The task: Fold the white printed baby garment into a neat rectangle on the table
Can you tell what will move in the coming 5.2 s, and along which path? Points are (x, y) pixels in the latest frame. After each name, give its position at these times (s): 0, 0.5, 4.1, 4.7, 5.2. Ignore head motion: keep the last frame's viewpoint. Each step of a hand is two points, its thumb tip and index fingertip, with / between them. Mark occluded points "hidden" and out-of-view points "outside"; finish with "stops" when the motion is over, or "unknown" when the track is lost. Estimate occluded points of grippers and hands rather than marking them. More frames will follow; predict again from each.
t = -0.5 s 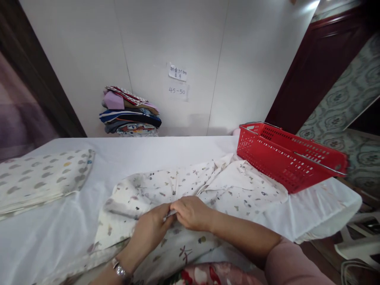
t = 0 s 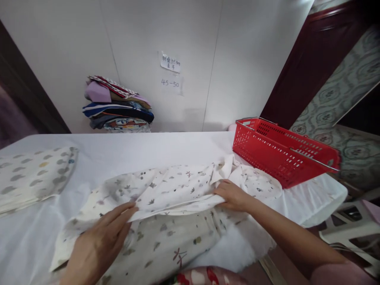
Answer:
white printed baby garment: (169, 206) (169, 212) (173, 213) (162, 220) (163, 220)
left hand: (131, 225)/(139, 210) (139, 236)/(148, 227) unknown
right hand: (218, 207)/(212, 198) (214, 183)/(213, 174) (218, 192)/(223, 195) (183, 205)/(194, 213) (185, 214)/(189, 215)

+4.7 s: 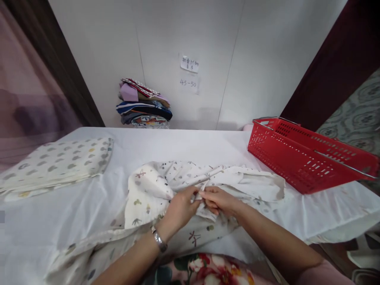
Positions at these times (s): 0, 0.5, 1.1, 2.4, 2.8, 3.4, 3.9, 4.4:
white printed baby garment: (181, 202) (182, 203) (181, 203) (177, 200) (180, 205) (189, 201) stops
right hand: (200, 192)/(208, 201) (201, 200)/(204, 202) (203, 195)/(208, 195) (280, 157)/(277, 152) (283, 164)/(279, 159) (283, 153)/(281, 148) stops

